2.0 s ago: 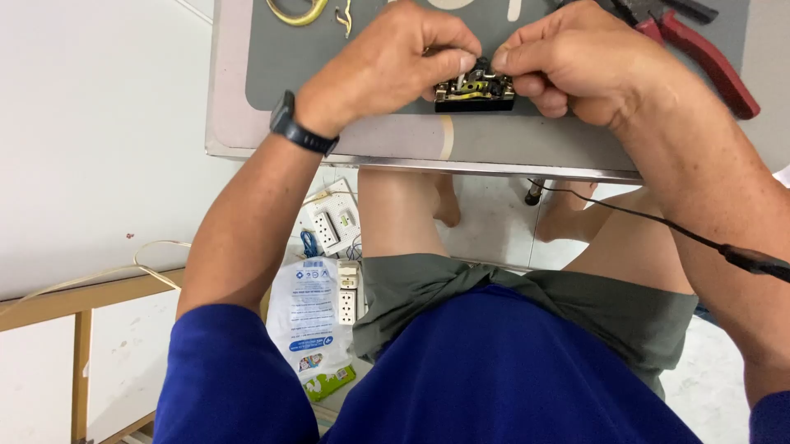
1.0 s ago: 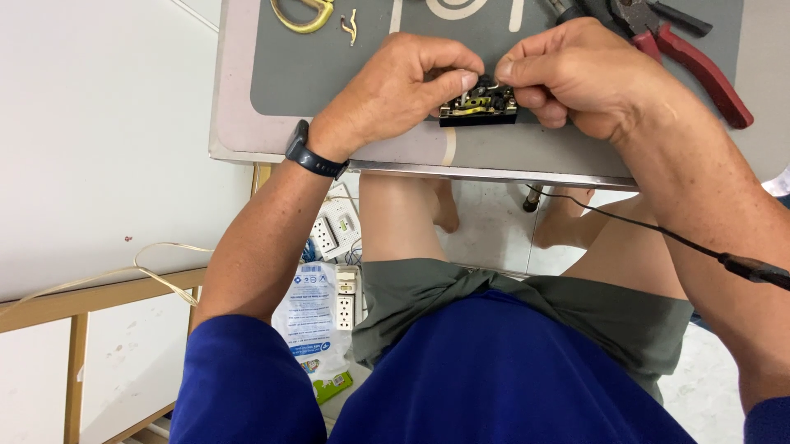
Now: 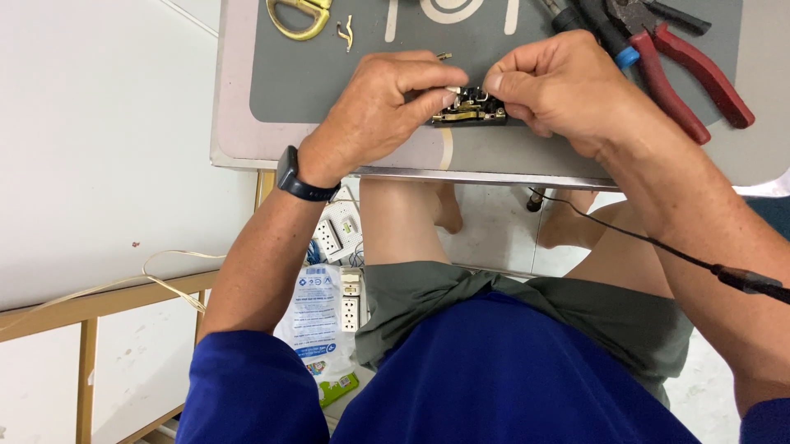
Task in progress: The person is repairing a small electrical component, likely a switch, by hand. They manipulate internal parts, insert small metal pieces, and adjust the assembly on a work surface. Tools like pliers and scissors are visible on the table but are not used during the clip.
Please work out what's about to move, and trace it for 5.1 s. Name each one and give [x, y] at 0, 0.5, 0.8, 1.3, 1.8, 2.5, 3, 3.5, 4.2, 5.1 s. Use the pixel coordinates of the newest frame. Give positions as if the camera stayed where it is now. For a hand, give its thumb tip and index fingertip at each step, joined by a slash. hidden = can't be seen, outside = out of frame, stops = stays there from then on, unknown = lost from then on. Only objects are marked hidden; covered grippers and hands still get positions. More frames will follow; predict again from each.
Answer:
black switch assembly with brass contacts: [469, 107] [468, 118] [467, 116] [461, 107] [470, 103] [484, 98] [483, 105] [478, 99] [488, 86] [520, 86]
small U-shaped wire clip: [483, 96] [476, 116] [476, 114] [480, 98] [533, 85] [557, 61] [533, 102] [530, 92] [534, 98] [558, 83]
left hand: [448, 90]/[467, 83] [449, 110]/[458, 100] [450, 113]/[456, 102] [451, 104]/[455, 103] [452, 99]/[459, 96] [452, 101]/[468, 97] [430, 121]/[471, 87] [451, 114]/[479, 70] [454, 89]/[481, 49] [492, 106]/[507, 55]
right hand: [487, 81]/[493, 102] [481, 102]/[500, 126] [485, 99]/[491, 121] [477, 101]/[478, 123] [553, 85]/[586, 109] [567, 60]/[557, 67] [546, 103]/[537, 110] [542, 101]/[535, 111] [539, 101]/[538, 105] [563, 90]/[559, 90]

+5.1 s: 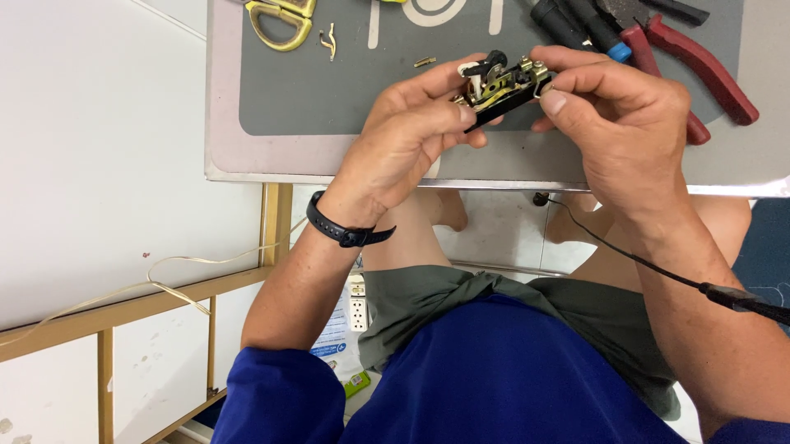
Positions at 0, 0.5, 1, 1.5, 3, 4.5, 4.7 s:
black switch assembly with brass contacts: [501, 92] [493, 87] [474, 102] [464, 115] [474, 119] [474, 124] [467, 122]
small U-shaped wire clip: [541, 89] [517, 96] [526, 73] [498, 108] [479, 114] hidden hidden
left hand: [473, 116]/[488, 60] [474, 113]/[480, 55] [466, 106]/[475, 81] [452, 107]/[465, 95] [463, 107]/[435, 126] [470, 117]/[479, 109] [480, 88]/[451, 85]
right hand: [546, 95]/[542, 96] [530, 100]/[524, 102] [542, 75]/[534, 90] [512, 112]/[513, 120] [496, 122]/[493, 136] [499, 119]/[497, 139] [504, 121]/[507, 144]

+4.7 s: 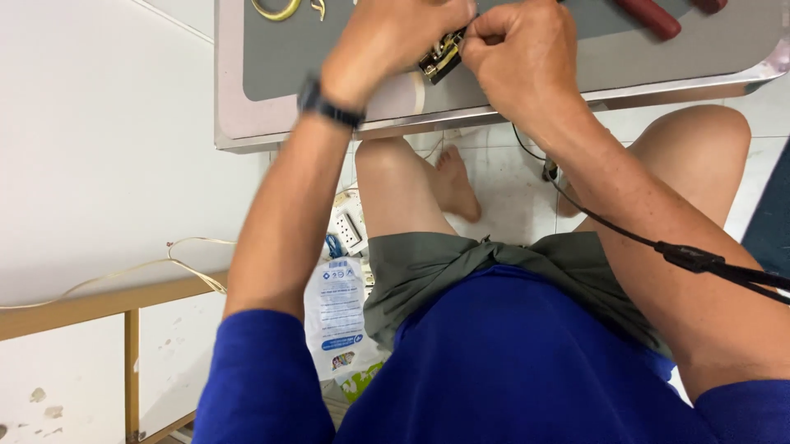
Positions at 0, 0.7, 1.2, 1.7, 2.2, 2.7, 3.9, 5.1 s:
black switch assembly with brass contacts: [446, 51] [445, 50] [452, 42] [445, 13] [424, 5] [428, 11] [436, 36] [437, 54]
left hand: [455, 15]/[426, 11] [444, 18]/[426, 12] [442, 54]/[466, 30] [435, 26]/outside [411, 20]/outside [415, 14]/outside [418, 23]/outside [423, 85]/outside
right hand: [482, 48]/[485, 67] [482, 52]/[469, 66] [483, 53]/[477, 70] [459, 8]/[454, 18] [431, 7]/[429, 22] [438, 1]/[437, 22] [437, 22]/outside [479, 32]/[468, 28]

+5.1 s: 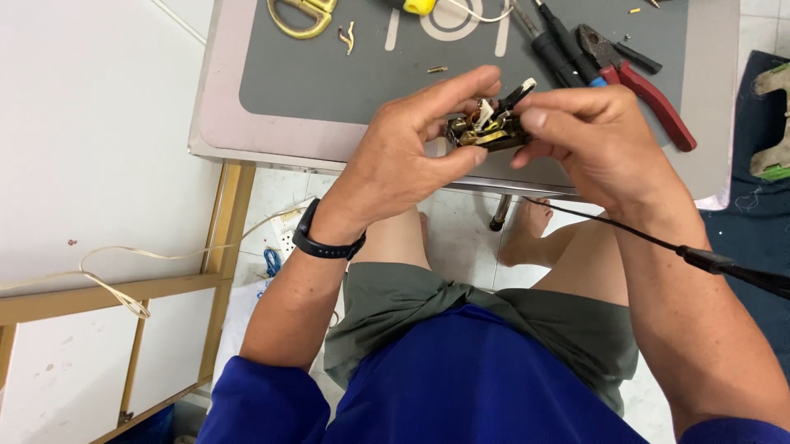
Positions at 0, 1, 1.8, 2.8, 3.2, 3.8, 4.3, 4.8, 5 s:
black switch assembly with brass contacts: [489, 127] [493, 118] [506, 118] [521, 100] [528, 104] [535, 107] [537, 99] [546, 97] [548, 98]
small brass-colored spring: [437, 69] [437, 69] [437, 69] [437, 69] [437, 69] [437, 69] [472, 74] [519, 82] [543, 85]
left hand: [473, 153]/[494, 74] [495, 146]/[488, 95] [478, 126]/[522, 74] [515, 114]/[519, 86] [517, 137]/[527, 72] [416, 87]/[422, 60] [428, 59]/[413, 71] [539, 77]/[548, 61] [532, 82]/[545, 93]
right hand: [527, 117]/[514, 109] [489, 86]/[485, 88] [506, 153]/[521, 104] [532, 131]/[532, 109] [542, 132]/[535, 106] [540, 132]/[543, 92] [538, 123]/[543, 98] stops

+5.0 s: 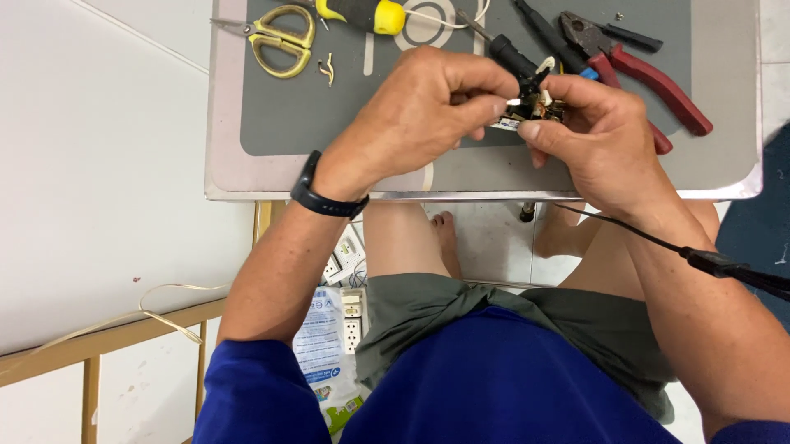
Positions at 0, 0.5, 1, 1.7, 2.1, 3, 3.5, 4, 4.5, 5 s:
black switch assembly with brass contacts: [528, 106] [523, 110] [520, 117] [515, 123] [512, 128] [500, 145] [496, 149] [499, 144] stops
small brass-colored spring: [511, 101] [484, 67] hidden hidden hidden [451, 132] [458, 133] [465, 134] [471, 131] [477, 128]
left hand: [495, 103]/[511, 112] [468, 73]/[489, 63] [447, 70]/[458, 58] [466, 117]/[472, 108] [468, 120]/[475, 108] [443, 130]/[427, 143] [454, 136]/[425, 130] [463, 132]/[459, 137] [454, 125]/[472, 111] [474, 129]/[482, 129]
right hand: [521, 127]/[524, 103] [523, 133]/[521, 99] [524, 145]/[527, 107] [516, 152]/[517, 111] [514, 156]/[515, 120] [502, 166]/[502, 132] [499, 169]/[496, 136] [500, 165]/[496, 134] [501, 160]/[502, 129] [509, 164]/[509, 129]

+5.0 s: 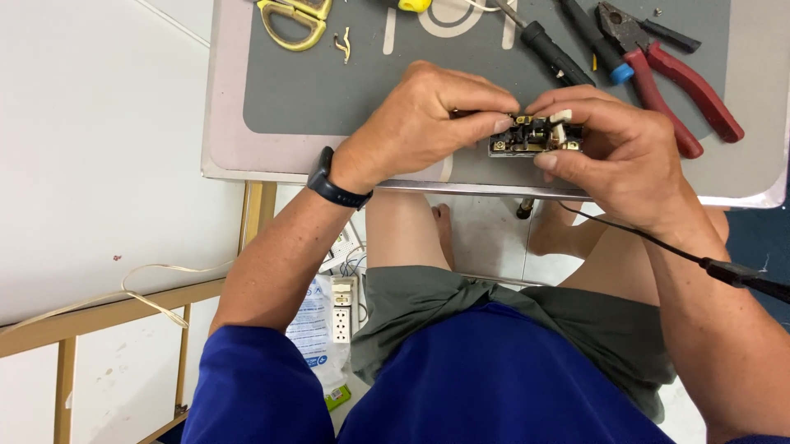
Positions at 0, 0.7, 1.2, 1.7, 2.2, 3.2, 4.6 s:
black switch assembly with brass contacts: [535, 134] [542, 119] [552, 107] [556, 102] [559, 104] [562, 109] [566, 112]
small brass-colored spring: [512, 118] [478, 95] [456, 81] hidden hidden [563, 95] [567, 113]
left hand: [509, 120]/[517, 120] [516, 99]/[526, 103] [408, 47]/[416, 36] [444, 71]/[432, 86] [524, 92]/[542, 75] [545, 96]/[531, 111] [545, 109]/[559, 105]
right hand: [537, 159]/[541, 122] [544, 141]/[541, 110] [552, 130]/[554, 108] [556, 126]/[563, 91] [556, 125]/[560, 93] [554, 130]/[556, 106] [554, 133]/[557, 100]

